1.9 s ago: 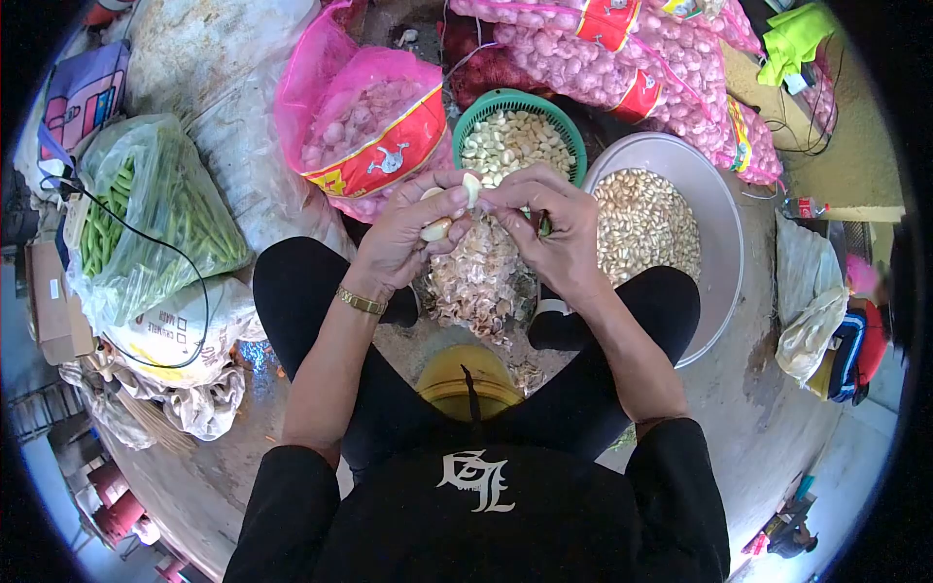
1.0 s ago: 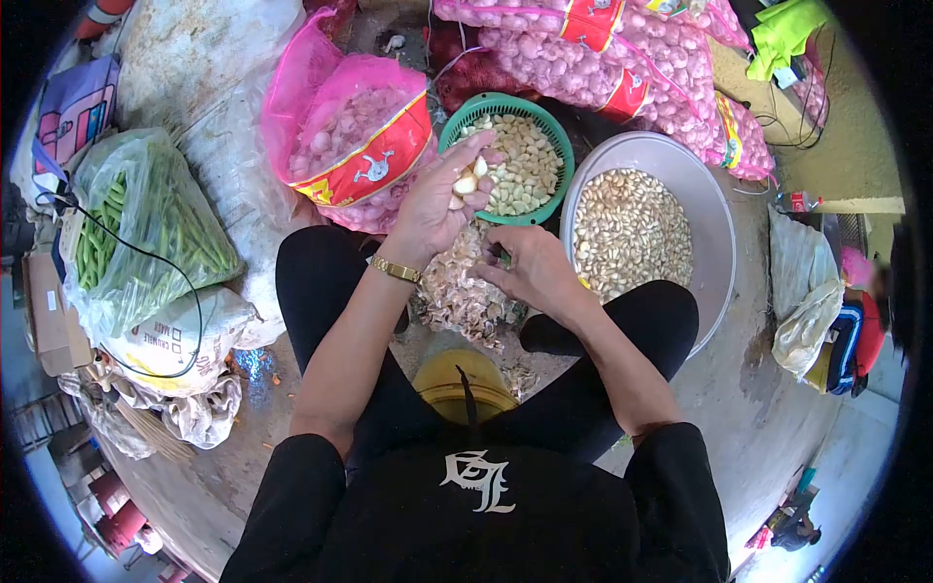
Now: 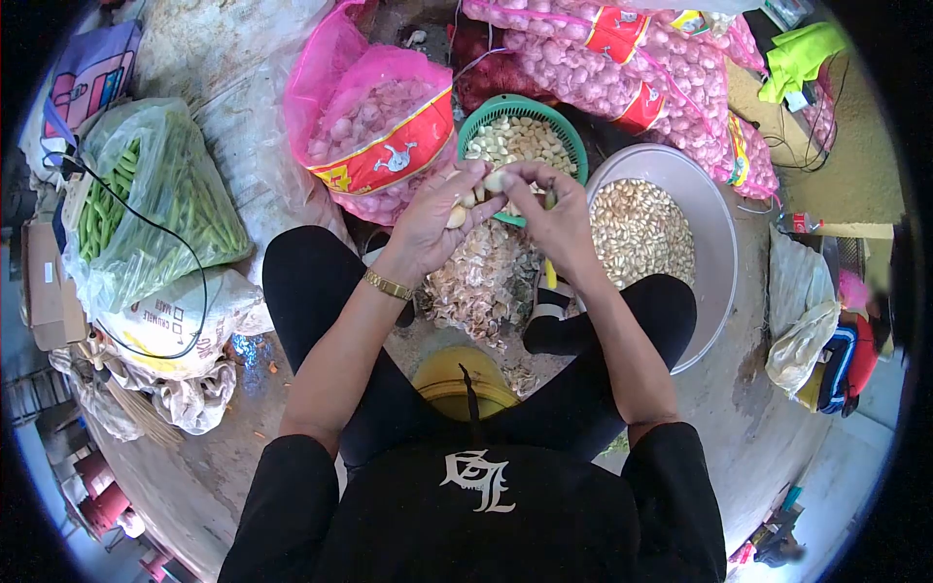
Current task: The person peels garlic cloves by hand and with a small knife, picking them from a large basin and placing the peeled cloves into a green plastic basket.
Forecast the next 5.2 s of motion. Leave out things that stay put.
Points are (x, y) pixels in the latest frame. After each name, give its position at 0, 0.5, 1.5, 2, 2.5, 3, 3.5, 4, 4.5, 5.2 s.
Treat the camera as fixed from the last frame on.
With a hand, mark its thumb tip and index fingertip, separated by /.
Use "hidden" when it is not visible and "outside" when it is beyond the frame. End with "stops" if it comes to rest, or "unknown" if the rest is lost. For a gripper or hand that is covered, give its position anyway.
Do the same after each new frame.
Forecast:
small yellow-handled knife: (550, 262) (547, 252) (536, 185) (557, 172) hidden hidden hidden (627, 207) (589, 223) (580, 204)
handful of garlic cloves: (461, 211) (448, 215) (473, 200) (496, 189) (514, 160) (489, 140) (491, 119) (489, 146) (469, 124) (503, 128)
garlic clove: (494, 181) (488, 174) (510, 190) (530, 172) (546, 148) (527, 124) (534, 125) (513, 120) (491, 91) (544, 104)
left hand: (472, 159)/(484, 167) (477, 170)/(480, 170) (497, 172)/(508, 174) (515, 156)/(525, 161) (539, 129)/(546, 135) (509, 106)/(522, 103) (524, 108)/(548, 108) (501, 100)/(517, 106) (474, 79)/(498, 81) (527, 90)/(551, 92)
right hand: (506, 182)/(503, 176) (520, 178)/(511, 193) (517, 194)/(525, 180) (540, 179)/(551, 166) (556, 152)/(560, 150) (534, 138)/(545, 130) (536, 136)/(547, 131) (511, 190)/(525, 174) (486, 248)/(504, 225) (570, 106)/(549, 112)

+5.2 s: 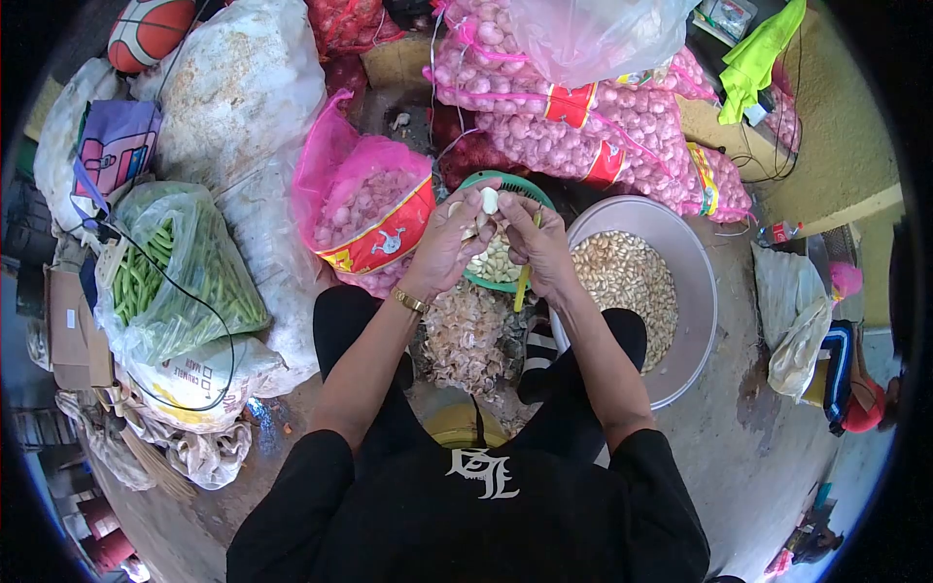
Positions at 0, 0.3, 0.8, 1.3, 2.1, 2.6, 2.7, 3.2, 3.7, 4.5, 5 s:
small yellow-handled knife: (525, 274) (536, 264) (541, 263) (539, 266) (541, 261) (532, 268) (531, 268) (531, 265) (529, 267) (512, 286) (510, 274)
left hand: (475, 192)/(496, 188) (477, 194)/(493, 191) (481, 198)/(495, 196) (478, 201)/(494, 199) (487, 213)/(490, 207) (474, 212)/(471, 208) (476, 211)/(473, 207) (474, 211)/(479, 205) (477, 216)/(483, 206) (478, 209)/(480, 202) (470, 224)/(470, 218)
right hand: (509, 199)/(496, 204) (500, 209)/(493, 201) (503, 209)/(498, 214) (498, 208)/(494, 211) (500, 208)/(499, 212) (495, 208)/(489, 209) (496, 207)/(489, 204) (493, 209)/(485, 203) (492, 215)/(481, 216) (493, 209)/(488, 217) (506, 194)/(493, 187)

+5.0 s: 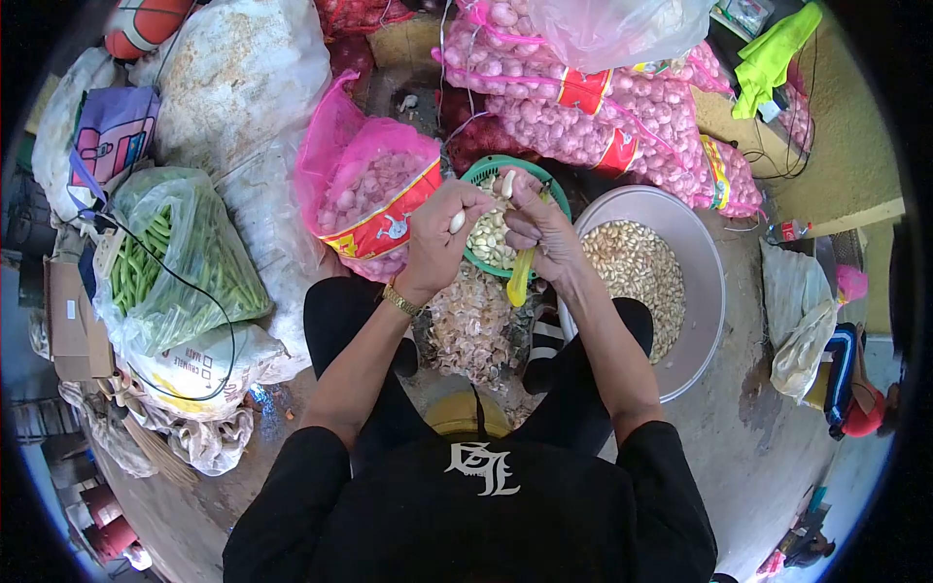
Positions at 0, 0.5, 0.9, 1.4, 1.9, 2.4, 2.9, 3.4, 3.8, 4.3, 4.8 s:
small yellow-handled knife: (523, 265) (559, 247) (516, 252) (492, 280) (501, 241) (518, 274) (519, 246) (520, 225) (547, 286) (553, 287) (507, 218)
handful of garlic cloves: (458, 222) (446, 239) (438, 251) (424, 237) (447, 247) (443, 238) (440, 218) (452, 219) (451, 228) (445, 231) (456, 227)
garlic clove: hidden hidden hidden hidden (454, 229) (471, 207) (473, 210) (486, 211) stops
left hand: (482, 211)/(483, 205) (463, 300)/(460, 292) (471, 265)/(480, 269) (422, 190)/(454, 214) (447, 193)/(481, 224) (470, 218)/(481, 198) (473, 218)/(472, 206) (483, 217)/(486, 207) (480, 221)/(482, 205) (480, 226)/(489, 208) (478, 217)/(483, 207)
right hand: (521, 181)/(507, 174) (519, 190)/(515, 181) (474, 269)/(477, 254) (469, 291)/(469, 273) (465, 240)/(463, 215) (483, 209)/(475, 216) (492, 208)/(491, 217) (488, 212)/(494, 212) (492, 211)/(496, 235) (495, 209)/(496, 246) (488, 219)/(499, 219)

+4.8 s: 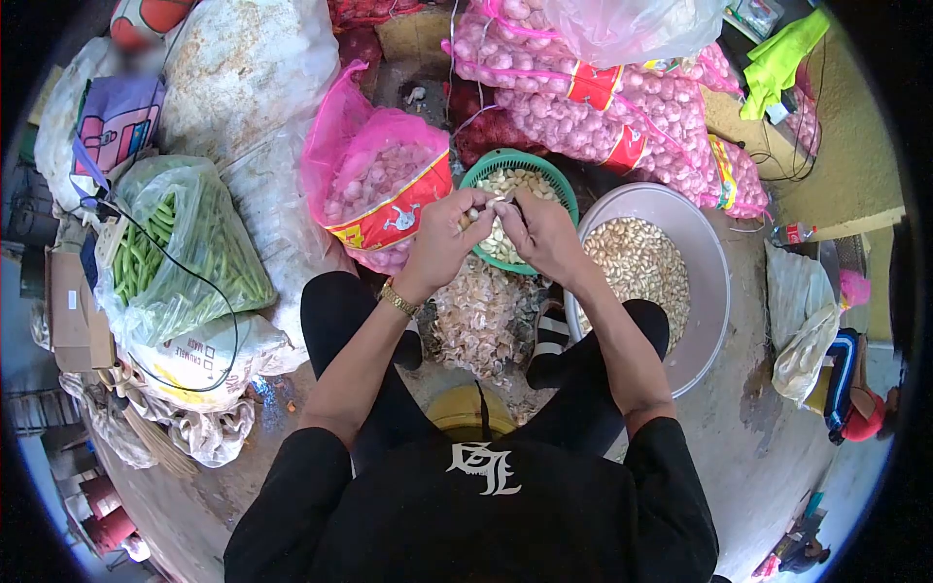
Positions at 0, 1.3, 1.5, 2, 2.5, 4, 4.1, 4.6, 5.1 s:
small yellow-handled knife: (519, 210) (513, 219) (519, 224) (600, 229) (579, 254) (550, 219) stops
handful of garlic cloves: (466, 219) (464, 231) (467, 245) (470, 249) (447, 223) (457, 213) stops
garlic clove: (493, 204) (497, 210) (497, 216) (500, 228) (467, 200) (499, 195) stops
left hand: (489, 209)/(495, 198) (491, 226)/(492, 207) (491, 233)/(502, 225) (495, 222)/(496, 232) (453, 187)/(470, 201) (491, 202)/(497, 192) stops
right hand: (499, 210)/(511, 211) (502, 225)/(519, 211) (503, 237)/(520, 216) (502, 248)/(518, 226) (494, 284)/(497, 264) (511, 196)/(505, 200) stops

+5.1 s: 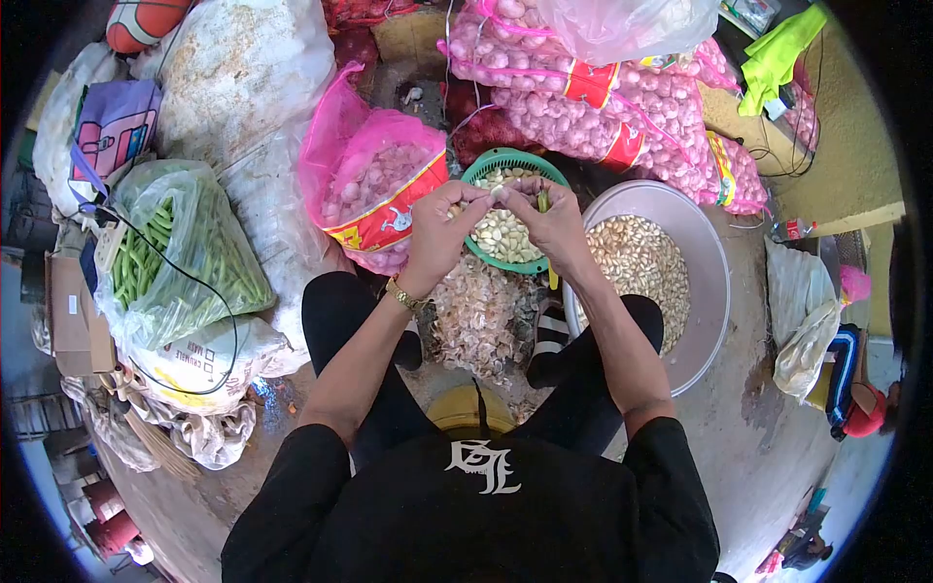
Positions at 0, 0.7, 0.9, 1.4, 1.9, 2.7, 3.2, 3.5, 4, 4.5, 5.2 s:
small yellow-handled knife: (545, 216) (546, 219) (555, 258) (552, 199) (550, 216) (541, 214) (543, 278) (540, 279) (551, 287) (564, 275) (581, 257)
handful of garlic cloves: (453, 210) (452, 208) (441, 207) (448, 224) (454, 241) (453, 244) (448, 238) (451, 240) (447, 215) (453, 248) (432, 242)
garlic clove: hidden hidden hidden hidden (471, 239) (486, 215) (483, 202) (484, 204) (486, 196) (488, 204) (465, 190)
left hand: (485, 198)/(489, 195) (478, 200)/(480, 202) (471, 193)/(473, 195) (461, 299)/(454, 286) (469, 207)/(491, 227) (476, 208)/(491, 217) (470, 203)/(475, 200) (473, 206)/(477, 202) (476, 204)/(481, 197) (484, 216)/(495, 191) (460, 207)/(471, 186)
right hand: (503, 190)/(502, 195) (506, 194)/(500, 194) (509, 193)/(501, 196) (527, 201)/(538, 182) (509, 211)/(511, 204) (498, 218)/(506, 215) (501, 197)/(496, 223) (498, 196)/(496, 224) (490, 203)/(497, 220) (497, 206)/(499, 215) (497, 289)/(490, 266)

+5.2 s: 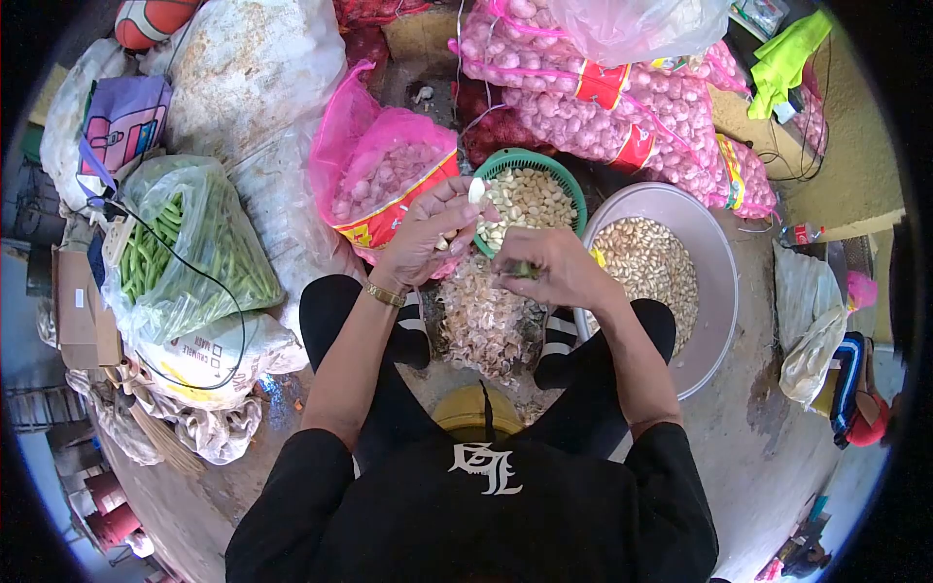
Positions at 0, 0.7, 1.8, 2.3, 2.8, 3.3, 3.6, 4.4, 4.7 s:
small yellow-handled knife: (592, 258) (546, 264) (534, 232) (539, 232) (554, 219) (499, 257) (546, 237) (549, 255) (564, 278)
handful of garlic cloves: (443, 240) (459, 219) (449, 231) (460, 233) (461, 232) (460, 236) (462, 228) (464, 219) (468, 222)
garlic clove: (477, 189) (500, 195) (468, 185) (485, 198) hidden hidden hidden hidden hidden
left hand: (472, 206)/(482, 185) (496, 211)/(499, 184) (459, 189)/(477, 182) (467, 189)/(484, 200) (455, 185)/(484, 193) (451, 195)/(475, 208) (463, 192)/(482, 194) (489, 201)/(498, 192) (496, 206)/(503, 199)
right hand: (508, 289)/(501, 265) (510, 201)/(509, 205) (501, 225)/(505, 220) (497, 235)/(498, 218) (527, 210)/(532, 190) (469, 261)/(465, 240) (497, 216)/(494, 205) (526, 186)/(515, 210) (517, 195)/(512, 222)

